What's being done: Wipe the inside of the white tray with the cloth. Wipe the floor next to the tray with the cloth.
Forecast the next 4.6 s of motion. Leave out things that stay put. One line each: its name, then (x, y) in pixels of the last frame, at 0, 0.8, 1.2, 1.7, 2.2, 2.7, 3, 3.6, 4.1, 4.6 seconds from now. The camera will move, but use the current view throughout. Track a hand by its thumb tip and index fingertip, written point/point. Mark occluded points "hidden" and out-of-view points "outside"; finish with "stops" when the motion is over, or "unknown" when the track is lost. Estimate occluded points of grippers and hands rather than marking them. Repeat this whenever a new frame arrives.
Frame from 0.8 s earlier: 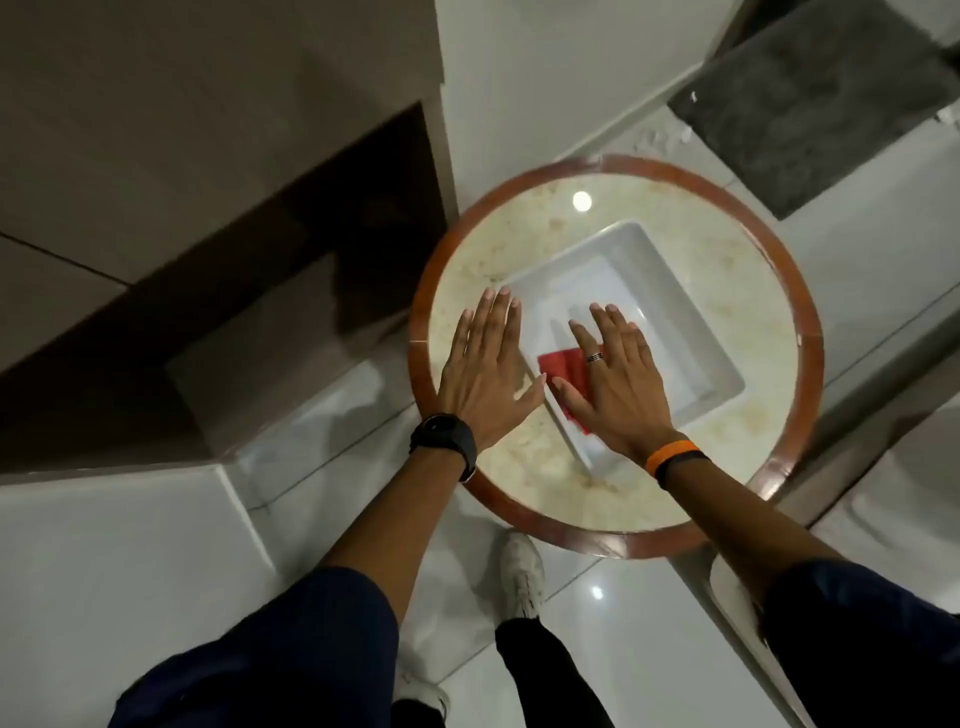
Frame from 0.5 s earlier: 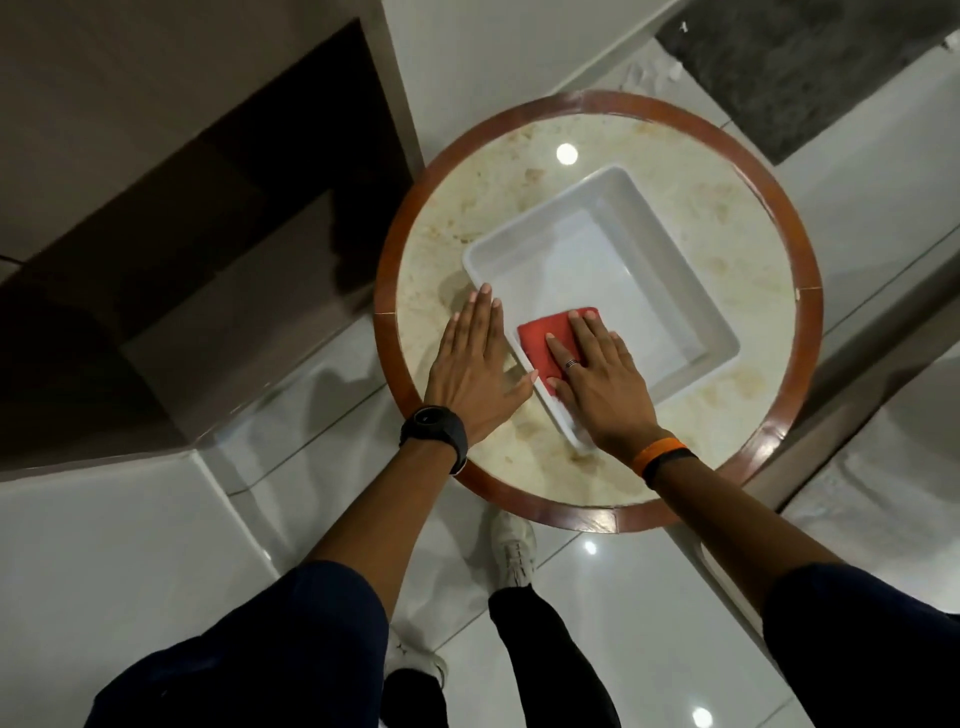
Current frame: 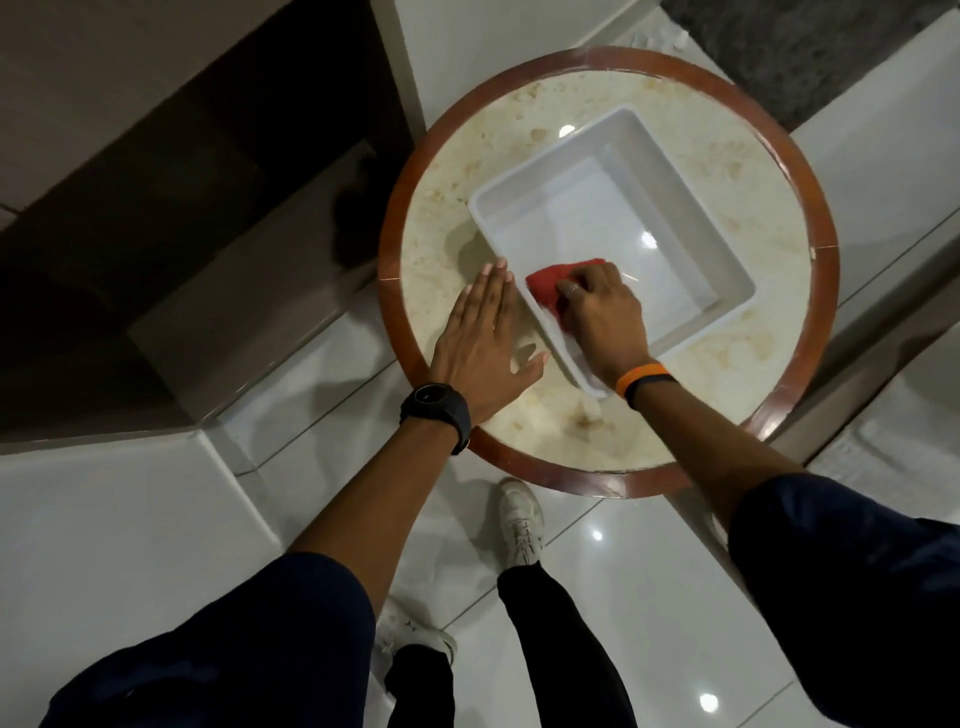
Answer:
red cloth: (561, 287) (246, 455) (287, 553) (275, 539) (250, 505) (241, 496) (274, 537) (293, 570) (321, 602) (336, 625)
left hand: (543, 347)/(499, 273) (244, 512)/(180, 459) (265, 571)/(234, 526) (263, 559)/(248, 512) (253, 549)/(238, 503) (253, 549)/(236, 502) (258, 560)/(241, 513) (279, 605)/(263, 551) (293, 626)/(278, 570) (298, 644)/(284, 590)
right hand: (570, 306)/(572, 294) (295, 452)/(278, 429) (303, 541)/(294, 533) (278, 548)/(281, 526) (250, 509)/(248, 494) (241, 498)/(240, 490) (270, 545)/(271, 528) (291, 571)/(298, 556) (316, 608)/(323, 590) (343, 601)/(340, 608)

